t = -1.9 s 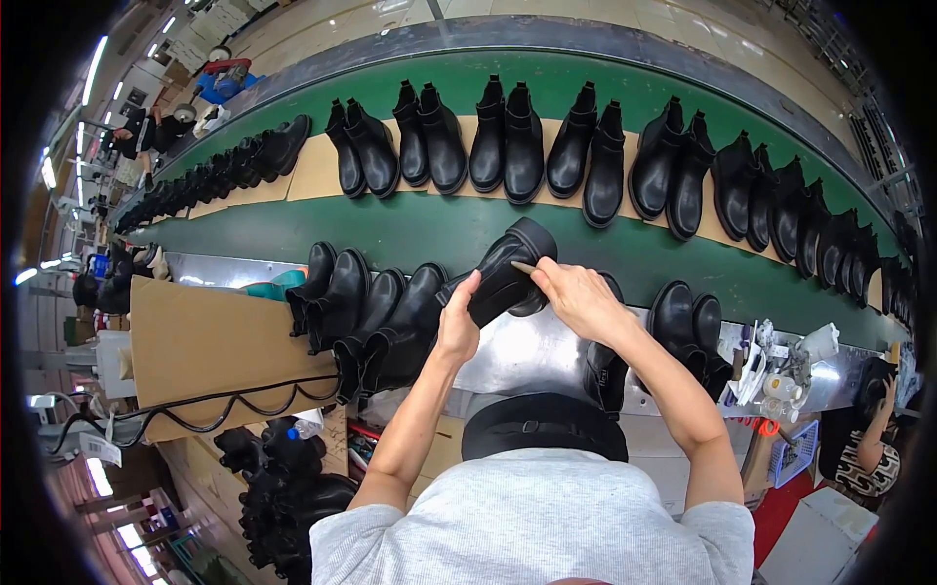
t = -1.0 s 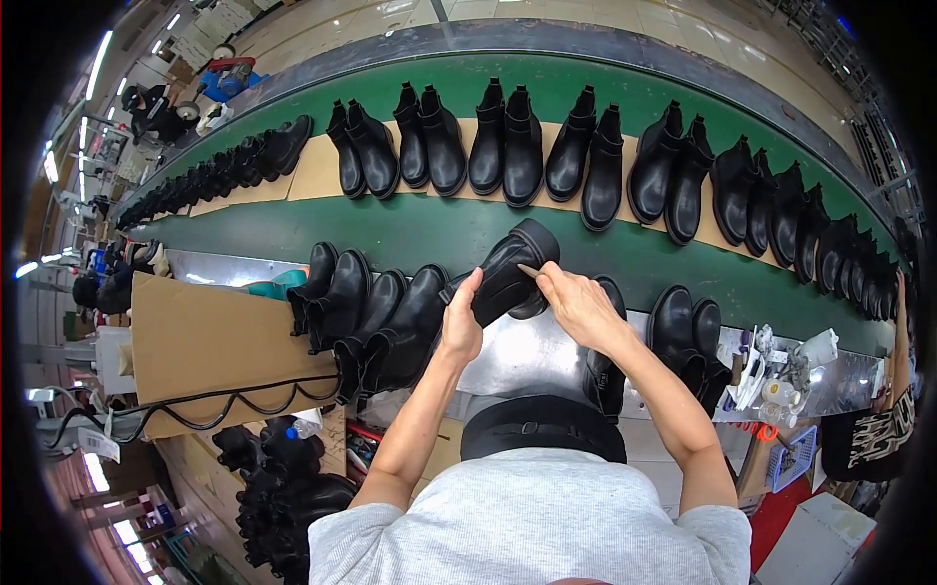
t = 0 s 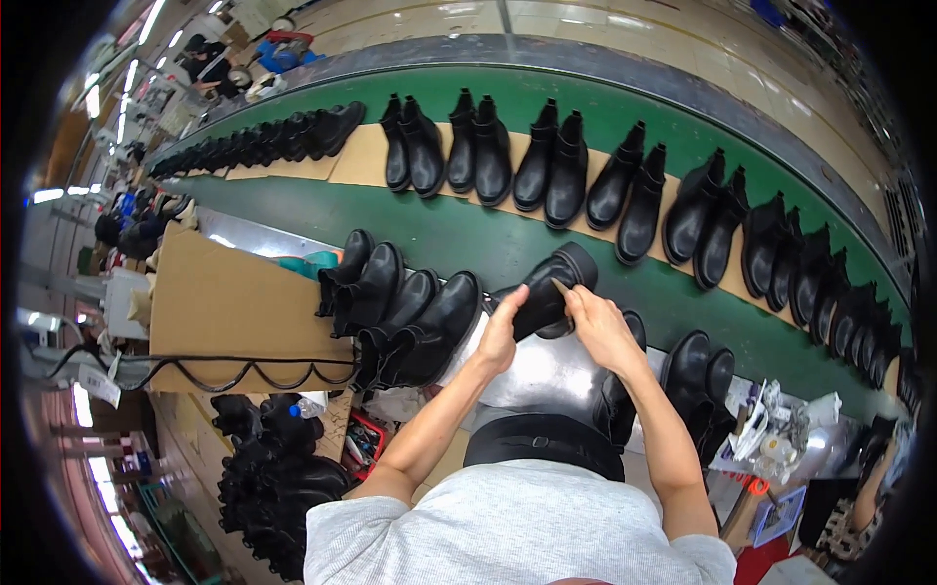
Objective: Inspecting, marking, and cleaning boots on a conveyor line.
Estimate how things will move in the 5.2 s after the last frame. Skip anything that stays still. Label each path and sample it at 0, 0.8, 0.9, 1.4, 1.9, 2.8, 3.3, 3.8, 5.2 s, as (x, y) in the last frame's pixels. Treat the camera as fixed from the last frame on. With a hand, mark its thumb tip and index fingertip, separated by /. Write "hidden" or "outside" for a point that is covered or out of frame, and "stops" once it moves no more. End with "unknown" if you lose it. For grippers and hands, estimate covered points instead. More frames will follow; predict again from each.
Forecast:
black ankle boot: (545, 291) (541, 322) (542, 332) stops
black ankle boot: (619, 392) (619, 392) (619, 392) (578, 388) (553, 404) (604, 339) (618, 337) (626, 337) (636, 367)
thin wooden stick tool: (564, 291) (651, 372) (666, 357) (666, 366) (566, 431) (654, 357) (621, 340) (629, 340) (724, 429)
left hand: (517, 289)/(543, 288) (527, 401)/(528, 386) (560, 417)/(570, 377) (600, 370)/(592, 355) (549, 374)/(560, 372) (585, 296)/(591, 306) (594, 305)/(601, 320) (604, 315)/(610, 332) (634, 405)/(633, 392)
right hand: (571, 293)/(574, 312) (640, 384)/(647, 374) (650, 369)/(655, 370) (674, 356)/(644, 363) (580, 433)/(581, 439) (660, 369)/(646, 370) (626, 350)/(617, 358) (631, 350)/(632, 361) (732, 397)/(704, 393)

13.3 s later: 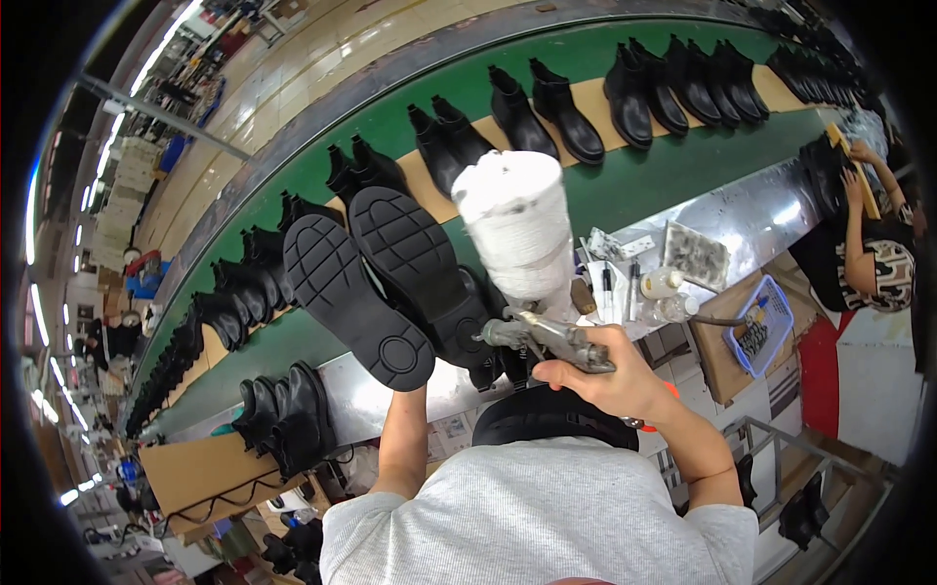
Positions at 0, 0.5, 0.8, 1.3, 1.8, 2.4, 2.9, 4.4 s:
black ankle boot: hidden hidden hidden (388, 373) (387, 375) (400, 358) (309, 343) (193, 331)
black ankle boot: hidden hidden hidden (420, 369) (420, 371) (435, 349) (351, 343) (202, 322)
spray gun with white cup: (534, 285) (744, 228) (700, 224) (708, 214) stops
black ankle boot: hidden hidden hidden hidden hidden hidden (201, 324) (228, 314)
black ankle boot: hidden hidden hidden hidden hidden hidden (192, 334) (226, 330)
right hand: (552, 363)/(550, 346) (721, 264)/(724, 265) (688, 254)/(690, 255) (694, 243)/(696, 247) (695, 320)/(712, 306) (660, 291)/(679, 280) (564, 288)/(585, 256) (459, 309)/(449, 281)

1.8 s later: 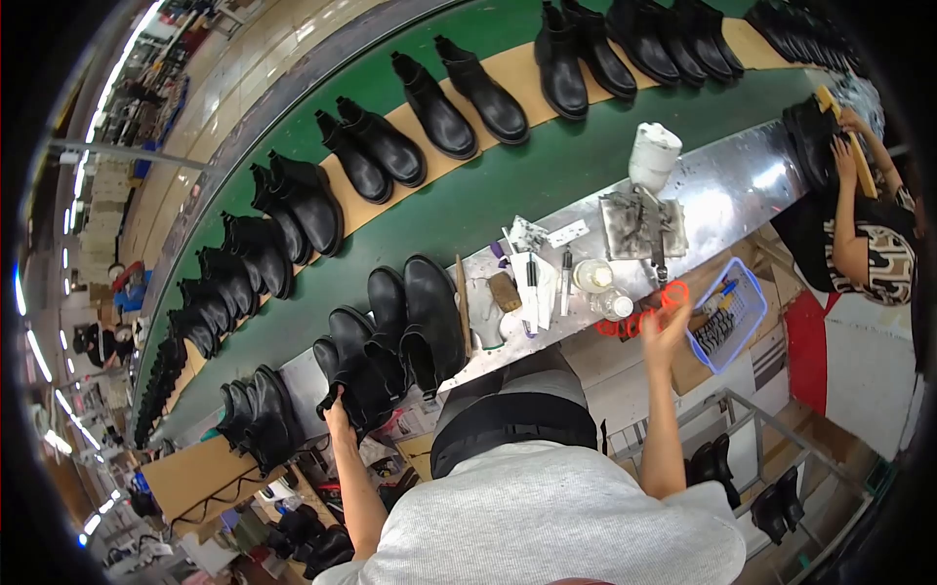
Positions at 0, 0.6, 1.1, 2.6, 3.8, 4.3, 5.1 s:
black ankle boot: (334, 376) (337, 363) (256, 361) (174, 349) hidden hidden hidden
black ankle boot: (363, 369) (368, 351) (290, 356) (181, 338) hidden hidden hidden
black ankle boot: hidden hidden (169, 357) (201, 328) (303, 383) (303, 331) (275, 370)
black ankle boot: hidden hidden (163, 367) (203, 342) (335, 362) (334, 355) (314, 364)
left hand: (340, 387)/(340, 388) (352, 371)/(350, 370) (281, 385)/(272, 371) (189, 319)/(184, 320) (266, 373)/(287, 372) (250, 384)/(284, 369) (280, 358)/(304, 345)
right hand: (642, 309)/(664, 291) (605, 272)/(629, 258) (448, 307)/(459, 275) (400, 299)/(388, 272) (340, 346)/(363, 343) (335, 338)/(348, 349) (295, 357)/(306, 346)

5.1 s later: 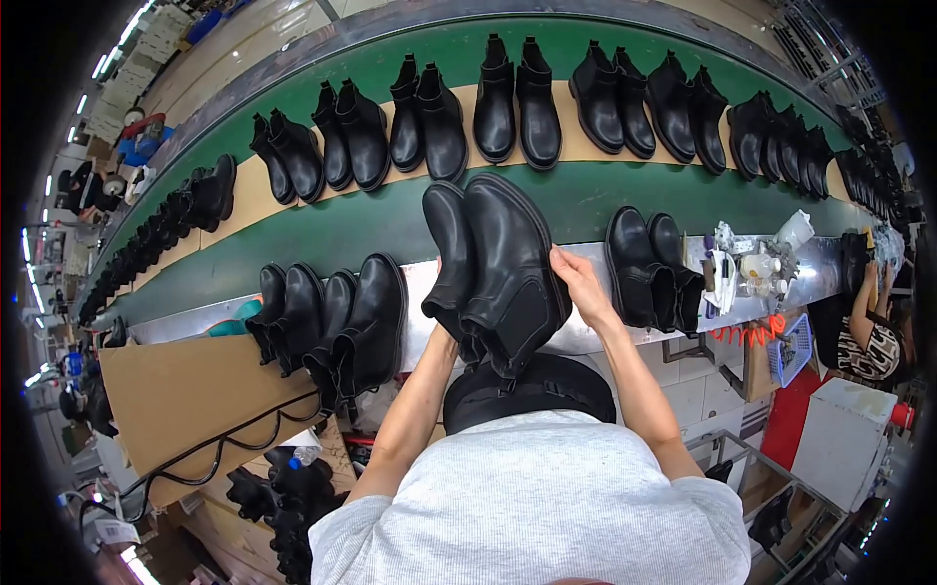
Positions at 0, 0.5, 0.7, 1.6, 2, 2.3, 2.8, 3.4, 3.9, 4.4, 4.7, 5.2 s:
black ankle boot: (452, 263) (453, 272) (457, 276) (459, 258) (450, 284) (448, 295) (483, 277) (485, 202) (477, 285) (469, 284) (457, 306) (471, 332)
black ankle boot: (512, 275) (510, 280) (518, 282) (526, 256) (571, 259) (566, 268) (561, 247) (540, 201) (553, 285) stops
purple-capped marker pen: hidden hidden hidden hidden hidden hidden hidden hidden hidden hidden (705, 250) (747, 262)
left hand: (446, 252)/(486, 250) (430, 250)/(470, 244) (429, 268)/(468, 259) (421, 256)/(437, 239) (463, 295)/(477, 277) (468, 281)/(498, 249) (431, 246)/(445, 235) (455, 225)/(475, 236) (467, 276)/(458, 279) (469, 227)/(431, 209) (459, 252)/(420, 196) (438, 270)/(432, 226)
right hand: (552, 253)/(536, 248) (541, 306)/(532, 263) (549, 310)/(547, 264) (550, 265)/(543, 231) (598, 253)/(566, 249) (570, 273)/(561, 254) (580, 223)/(584, 208) (575, 210)/(560, 225) (660, 279)/(651, 273) (703, 260)/(702, 262) (703, 258)/(709, 257) (739, 256)/(738, 260)

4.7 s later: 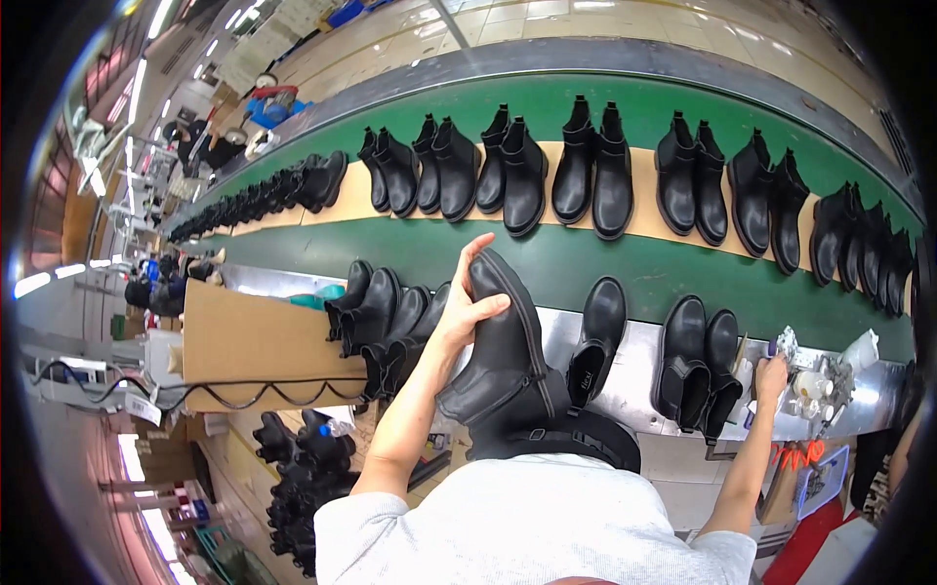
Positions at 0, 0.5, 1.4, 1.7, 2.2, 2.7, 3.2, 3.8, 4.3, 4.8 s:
black ankle boot: (498, 348) (503, 374) (513, 376) (516, 376) (521, 375) (526, 376) (528, 374) (509, 334) (513, 337) (532, 333)
purple-capped marker pen: (772, 352) (804, 375) (572, 336) (583, 323) (591, 302) (600, 313) (600, 341) (793, 359) hidden hidden
left hand: (511, 303)/(494, 243) (488, 313)/(498, 272) unknown
right hand: (767, 361)/(773, 361) (798, 367)/(797, 371) (549, 325)/(541, 310) (551, 316)/(548, 306) (560, 301)/(563, 296) (569, 304)/(566, 300) (572, 322)/(569, 313) (781, 370)/(790, 372) (640, 329)/(644, 330) (596, 314)/(623, 312)

